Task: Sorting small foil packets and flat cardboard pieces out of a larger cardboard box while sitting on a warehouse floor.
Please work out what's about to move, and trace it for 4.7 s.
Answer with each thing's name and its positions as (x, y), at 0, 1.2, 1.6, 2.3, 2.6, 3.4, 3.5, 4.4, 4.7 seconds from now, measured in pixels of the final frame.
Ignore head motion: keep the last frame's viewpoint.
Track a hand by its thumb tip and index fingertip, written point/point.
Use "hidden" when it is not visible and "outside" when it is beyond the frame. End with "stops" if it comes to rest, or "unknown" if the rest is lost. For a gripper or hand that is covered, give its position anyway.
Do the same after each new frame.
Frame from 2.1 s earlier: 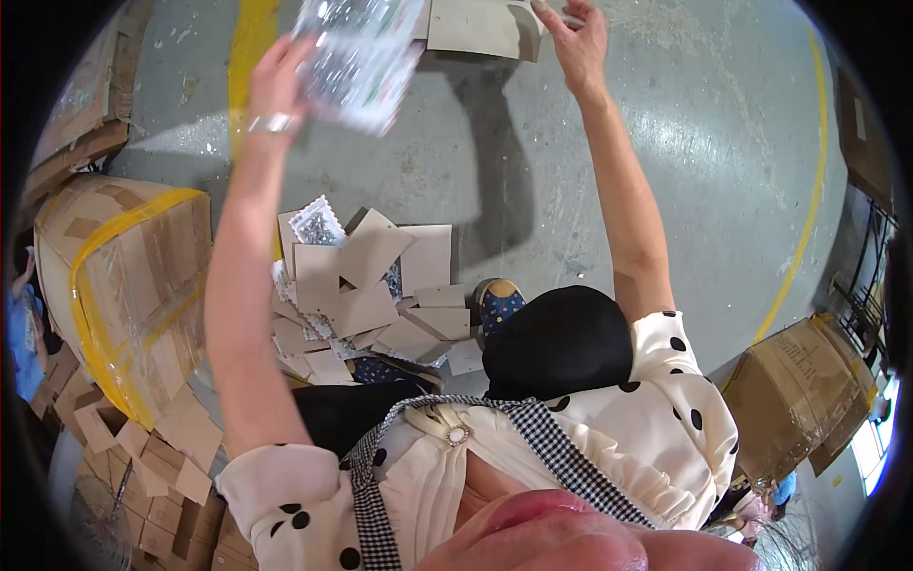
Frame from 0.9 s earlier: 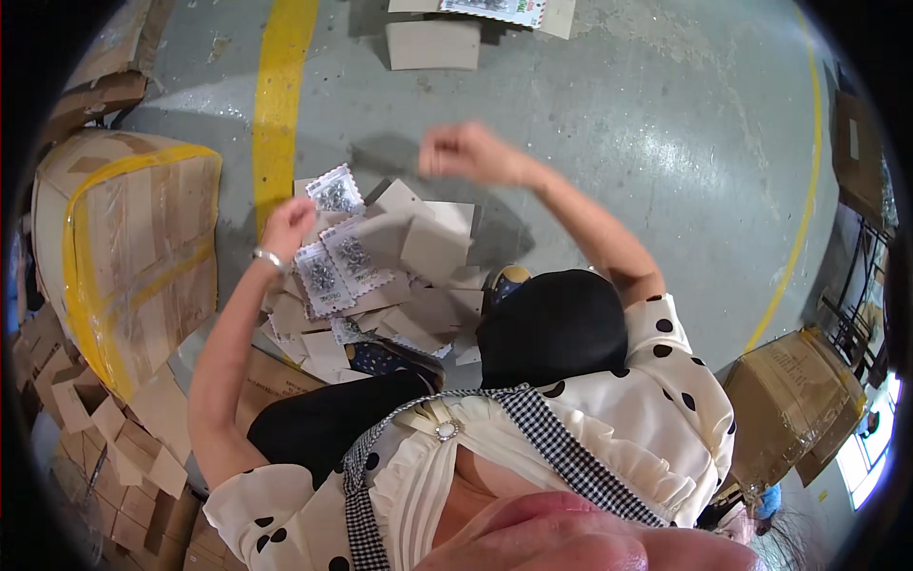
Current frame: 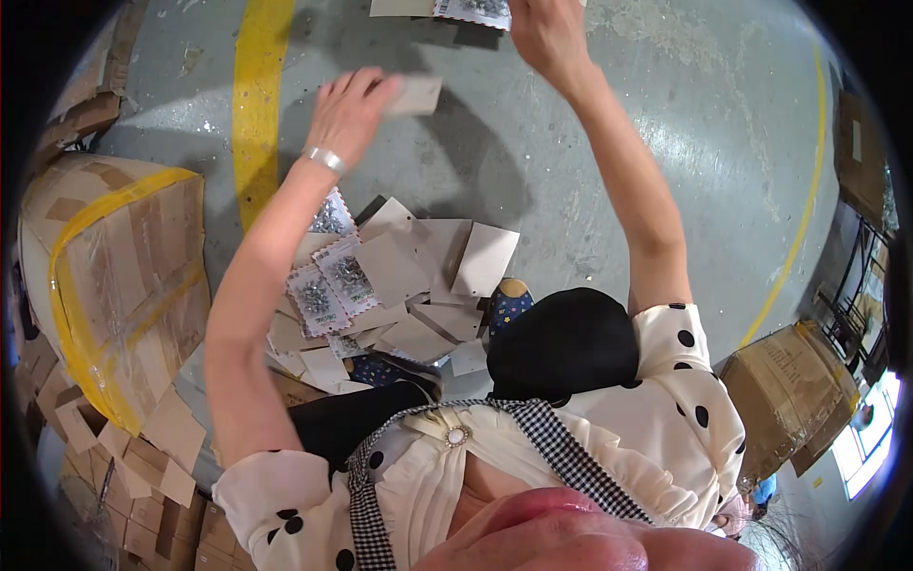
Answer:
flat cardboard card: (407, 96) (388, 318) (388, 318) (388, 318) (388, 318) hidden hidden hidden hidden
pair of foil Christmas packets: (474, 10) (468, 23) (374, 142) (359, 284) (360, 283) (366, 287) stops
flat cardboard card: hidden hidden (445, 66) (445, 66) (445, 66) (427, 68) (436, 68) (331, 36) (443, 202)
foil Christmas packet: hidden hidden hidden hidden (498, 10) (441, 264) stops
left hand: (374, 107)/(395, 81) outside (319, 118)/(335, 120) (336, 250)/(327, 259) (338, 250)/(328, 257) (328, 245)/(324, 229) (337, 245)/(332, 227) (323, 262)/(322, 246) (304, 248)/(305, 236)
right hand: outside (499, 5)/outside (443, 109)/(438, 110) (535, 25)/outside (544, 3)/outside (436, 102)/(424, 43) (450, 96)/(436, 40) (369, 45)/outside (406, 107)/(377, 48)

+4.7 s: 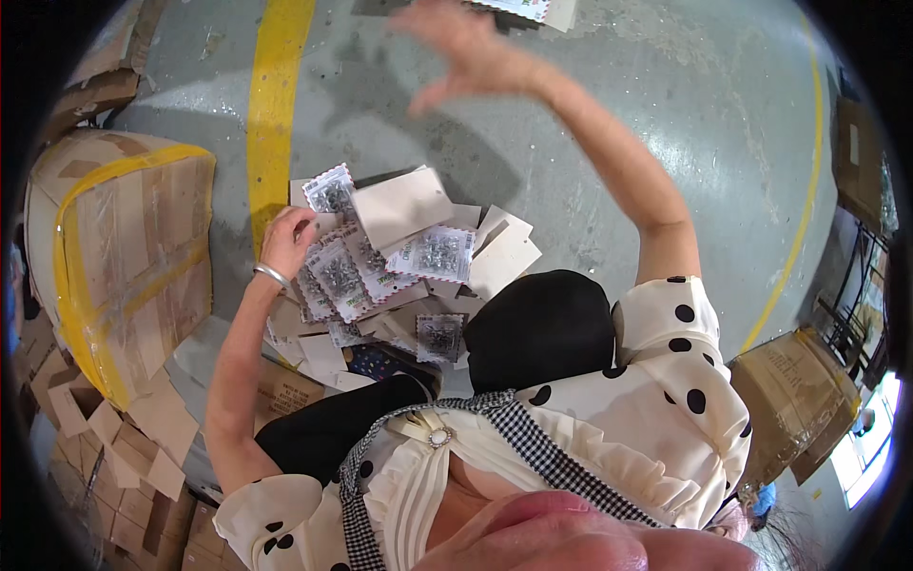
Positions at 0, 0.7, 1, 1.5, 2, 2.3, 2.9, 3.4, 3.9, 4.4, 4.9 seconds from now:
flat cardboard card: hidden (496, 98) (511, 98) (488, 121) (511, 162) (511, 162) (511, 162) (511, 162) (511, 162) hidden hidden
foil Christmas packet: hidden hidden hidden hidden (507, 9) (505, 19) (419, 132) (395, 167) stops
flat cardboard card: hidden hidden hidden hidden hidden hidden (452, 92) (434, 186) stops
flat cardboard card: hidden hidden hidden hidden (434, 35) (434, 35) (434, 35) (434, 35) (434, 35) (430, 30) (424, 114)
flat cardboard card: hidden hidden hidden hidden (519, 55) (519, 55) (519, 55) (492, 49) (495, 150) (489, 158) (489, 158)
flat cardboard card: hidden hidden hidden hidden hidden hidden (534, 45) (582, 75) (565, 198) stops
flat cardboard card: hidden hidden hidden hidden hidden hidden hidden hidden hidden (448, 28) (372, 193)
left hand: (310, 230)/(313, 217) (340, 165)/(341, 155) (492, 114)/(496, 78) (488, 169)/(504, 131) (480, 11)/(489, 14) (458, 11)/(466, 18) (379, 120)/(377, 130) (365, 129)/(353, 133) (385, 93)/(375, 75) (409, 41)/(407, 43) (339, 191)/(333, 199)
right hand: (422, 92)/(398, 36) outside outside outside outside outside (489, 109)/(477, 105) (510, 74)/(519, 28) (510, 160)/(513, 100) (461, 15)/outside (475, 4)/outside

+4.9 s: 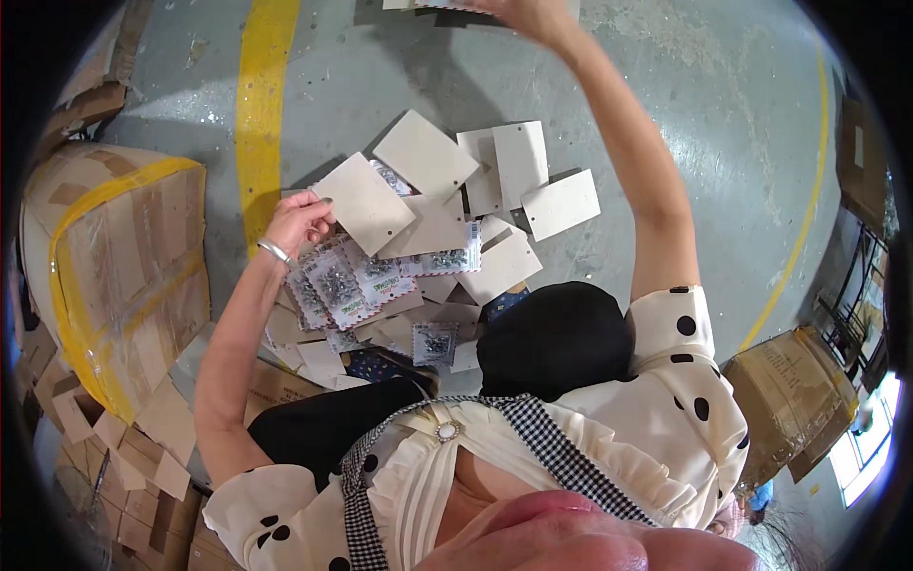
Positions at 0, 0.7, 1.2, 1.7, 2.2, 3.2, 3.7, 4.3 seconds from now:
flat cardboard card: (362, 203) hidden hidden hidden (323, 143) stops
pair of foil Christmas packets: (454, 6) (475, 8) (488, 8) (409, 165) (363, 256) (376, 241) stops
flat cardboard card: hidden hidden hidden (515, 8) (517, 5) (506, 238) stops
flat cardboard card: hidden hidden hidden outside outside outside outside (344, 265)
left hand: (329, 203)/(324, 211) outside outside (307, 168)/(314, 163) (318, 242)/(322, 242) (311, 231)/(301, 217) (430, 1)/(430, 12) (328, 293)/(321, 310)
right hand: (460, 3)/outside (483, 1)/outside (485, 6)/outside outside outside outside outside (392, 217)/(388, 206)

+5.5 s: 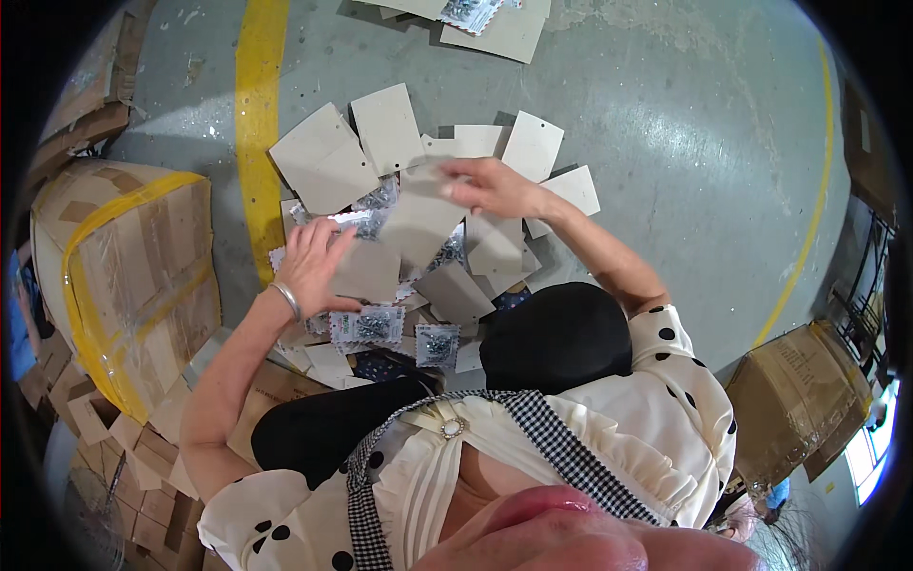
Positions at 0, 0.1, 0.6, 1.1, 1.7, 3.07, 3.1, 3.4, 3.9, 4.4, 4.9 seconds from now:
flat cardboard card: (364, 270) (420, 282) stops
flat cardboard card: (424, 217) (450, 234) stops
flat cardboard card: (407, 7) (407, 7) (412, 6) (386, 13) (405, 23) (341, 208) (341, 208) (337, 213) (336, 215) (334, 214) (337, 208)
flat cardboard card: hidden hidden hidden hidden hidden (462, 55) (462, 55) (462, 65) (484, 53) (489, 62) (511, 109)
foil Christmas packet: (471, 13) (471, 13) (471, 14) (470, 12) (387, 62) (387, 62) (387, 62) (387, 62) (387, 62) (444, 61) (450, 94)
left hand: (350, 296)/(354, 230) (353, 280)/(347, 210) (413, 6)/(412, 12) (385, 28)/(379, 32) (386, 42)/(383, 40) (319, 228)/(323, 230) (318, 228)/(323, 230) (319, 231)/(322, 234) (322, 236)/(321, 240) (321, 236)/(323, 239) (321, 230)/(322, 231)
right hand: (446, 174)/(447, 165) (435, 122)/(439, 91) outside outside outside (435, 20)/(462, 2) (436, 21)/(462, 3) (438, 24)/(452, 13) (484, 9)/outside (469, 32)/(471, 14) (470, 50)/(470, 45)

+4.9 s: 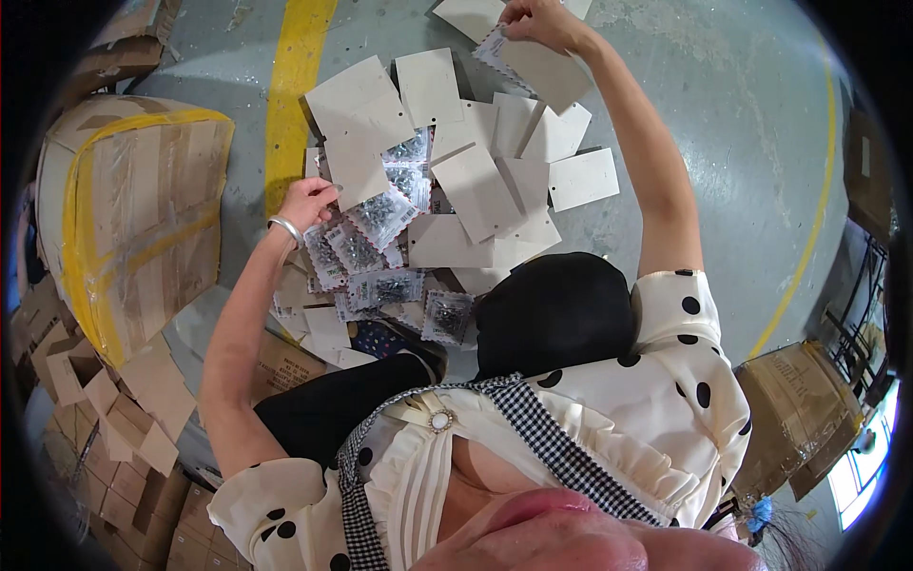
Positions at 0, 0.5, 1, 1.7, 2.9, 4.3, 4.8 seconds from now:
flat cardboard card: (355, 168) (322, 151) stops
flat cardboard card: (549, 74) (445, 217) (445, 217) hidden hidden hidden hidden
foil Christmas packet: (498, 53) (415, 175) (415, 175) (415, 175) (415, 175) hidden hidden
foil Christmas packet: hidden hidden hidden hidden (440, 102) (479, 193) (479, 193)
flat cardboard card: hidden hidden hidden hidden hidden (467, 60) (473, 127)
flat cardboard card: hidden hidden hidden hidden hidden (468, 151) (435, 229)
left hand: (336, 190)/(335, 193) (396, 139)/(385, 101) (433, 170)/(419, 123) (422, 159)/(407, 125) (409, 160)/(398, 130) (406, 162)/(399, 134) (403, 163)/(393, 137)
right hand: (507, 31)/(506, 28) (450, 16)/(476, 2) (523, 49)/(554, 34) outside (474, 85)/(464, 81) (507, 93)/(495, 88) outside

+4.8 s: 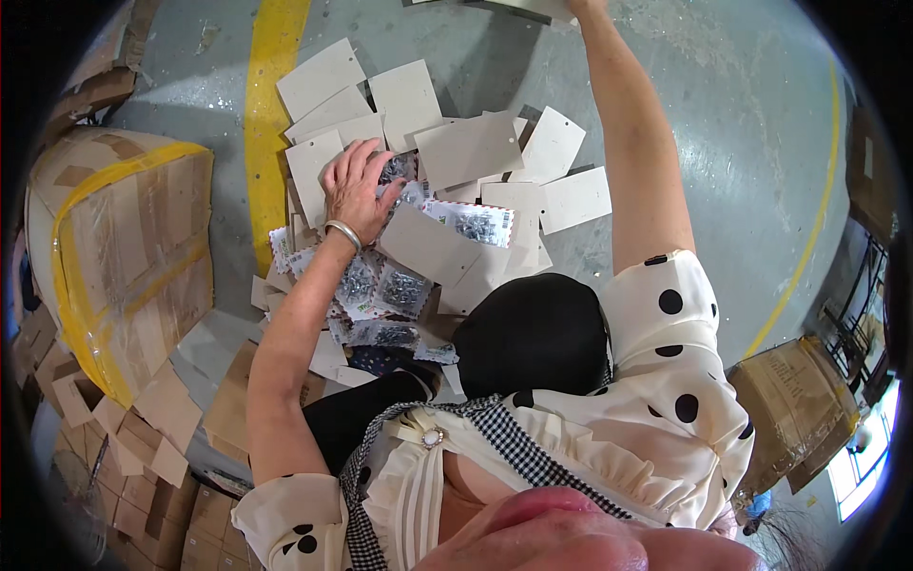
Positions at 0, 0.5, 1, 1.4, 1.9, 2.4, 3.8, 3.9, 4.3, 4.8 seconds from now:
flat cardboard card: (528, 7) (611, 36) (425, 176) hidden hidden hidden hidden hidden hidden hidden
flat cardboard card: hidden outside outside outside outside outside (557, 2) stops
foil Christmas packet: hidden outside outside outside outside outside (610, 11) stops
left hand: (398, 181)/(389, 153) (404, 178)/(395, 149) (369, 201)/(370, 174) (359, 202)/(355, 173) (404, 94)/(400, 68) (426, 132)/(406, 90) (424, 142)/(399, 98) (432, 139)/(408, 95) (430, 132)/(408, 85) (418, 219)/(423, 167)
right hand: outside (656, 62)/(647, 68) (424, 120)/(449, 115) (345, 106)/(358, 77) (384, 148)/(391, 103) outside outside outside (245, 200)/(225, 187) (197, 339)/(199, 324)

